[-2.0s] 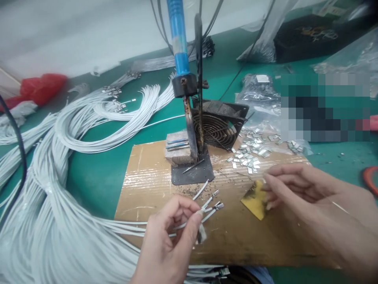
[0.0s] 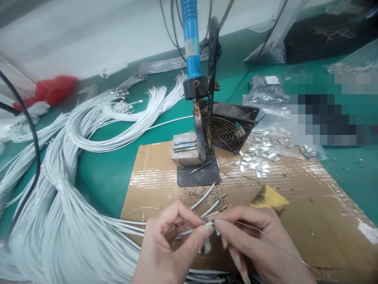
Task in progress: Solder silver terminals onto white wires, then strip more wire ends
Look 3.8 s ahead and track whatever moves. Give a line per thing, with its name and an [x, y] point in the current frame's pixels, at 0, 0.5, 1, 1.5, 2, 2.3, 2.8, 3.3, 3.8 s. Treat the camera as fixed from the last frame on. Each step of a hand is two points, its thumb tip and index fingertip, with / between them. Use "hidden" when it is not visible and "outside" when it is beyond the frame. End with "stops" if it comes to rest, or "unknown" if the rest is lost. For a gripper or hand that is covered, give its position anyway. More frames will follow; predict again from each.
white wire: [187, 233] [187, 234] [188, 227] [184, 223] [184, 223] [184, 223] [184, 221] [184, 221] [187, 221]
thin solder wire: [269, 238] [268, 240] [266, 232] [263, 225] [262, 227] [263, 224] [261, 231] [262, 227] [262, 223]
small silver terminal: [215, 225] [212, 224] [214, 218] [216, 212] [215, 215] [219, 211] [216, 215] [215, 214] [213, 212]
left hand: [219, 222]/[202, 237] [215, 221]/[201, 237] [211, 210]/[201, 219] [210, 213]/[201, 219] [210, 211]/[202, 217] [209, 210]/[201, 218] [208, 208]/[200, 216] [209, 209]/[201, 216] [216, 211]/[207, 220]
right hand: [212, 221]/[212, 232] [208, 234]/[216, 242] unknown

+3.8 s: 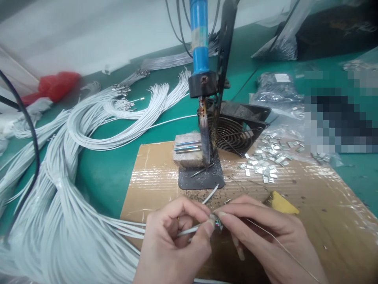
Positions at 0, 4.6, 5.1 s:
white wire: [189, 231] [184, 180] [185, 179]
thin solder wire: [273, 237] [250, 196] [251, 198]
small silver terminal: [217, 222] [209, 166] [210, 167]
left hand: [221, 221]/[211, 231] [204, 170]/[201, 175] [204, 170]/[201, 173]
right hand: [217, 215]/[217, 229] [219, 172]/[229, 189] [221, 175]/[229, 188]

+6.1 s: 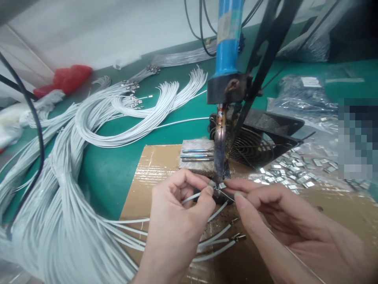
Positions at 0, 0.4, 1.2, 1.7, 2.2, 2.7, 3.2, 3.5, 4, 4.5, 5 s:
white wire: [191, 198] [191, 198] [191, 198] [191, 200] [191, 200] [190, 200] [191, 200] [190, 200] [191, 203] [194, 232] [207, 237]
thin solder wire: [275, 235] [274, 235] [274, 235] [273, 235] [274, 235] [272, 235] [273, 238] [272, 239] [273, 240] [281, 248] [292, 268]
small silver terminal: [222, 185] [222, 187] [222, 186] [222, 187] [222, 188] [221, 189] [222, 189] [222, 189] [223, 192] [224, 205] [226, 218]
left hand: [215, 188]/[212, 195] [218, 189]/[214, 196] [216, 189]/[213, 196] [219, 191]/[215, 197] [218, 191]/[215, 198] [218, 192]/[215, 199] [218, 191]/[216, 198] [217, 190]/[216, 197] [218, 193]/[215, 201] [215, 213]/[211, 223] [201, 222]/[205, 232]
right hand: [236, 198]/[242, 213] [233, 199]/[243, 215] [233, 197]/[244, 213] [232, 197]/[244, 213] [234, 195]/[243, 215] [232, 202]/[237, 211] [232, 200]/[237, 210] [232, 200]/[237, 210] [238, 198]/[240, 216] [227, 201]/[227, 218] [232, 210]/[235, 233]

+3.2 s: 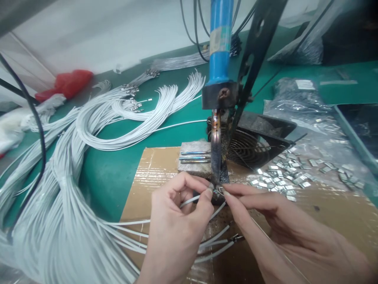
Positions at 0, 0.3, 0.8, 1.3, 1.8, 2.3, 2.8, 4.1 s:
white wire: [190, 201] [189, 202] [190, 204] [194, 233] [207, 238] [207, 245] [212, 215] [212, 215]
white wire: [217, 212] [217, 212] [217, 212] [217, 212] [217, 212] [204, 219] [209, 277] [195, 265]
thin solder wire: [268, 237] [267, 238] [268, 239] [277, 248] [287, 266] [287, 282] [298, 213] outside
small silver terminal: [220, 190] [219, 190] [221, 193] [222, 206] [223, 218] [221, 227] [221, 204] [221, 204]
left hand: [215, 192]/[214, 199] [215, 191]/[214, 198] [216, 194]/[213, 202] [213, 214]/[209, 224] [199, 223]/[204, 233] [188, 224]/[191, 232] [249, 256]/[240, 279] [233, 238]/[219, 259]
right hand: [228, 201]/[234, 210] [229, 201]/[234, 210] [235, 199]/[237, 216] [225, 202]/[225, 219] [229, 210]/[232, 234] [227, 220]/[226, 240] [348, 207]/[306, 213] [229, 244]/[220, 243]

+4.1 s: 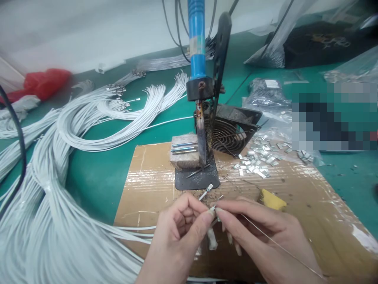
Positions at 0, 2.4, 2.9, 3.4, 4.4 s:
white wire: [189, 226] [191, 219] [189, 216] [189, 215] [192, 210]
thin solder wire: [272, 241] [274, 224] hidden hidden [263, 234]
small silver terminal: [216, 207] [227, 207] hidden hidden [219, 204]
left hand: [218, 205]/[209, 226] [217, 210]/[212, 217] [215, 204]/[210, 214] [217, 205]/[210, 213] [220, 202]/[214, 213]
right hand: [216, 211]/[209, 212] [229, 208]/[222, 210] unknown

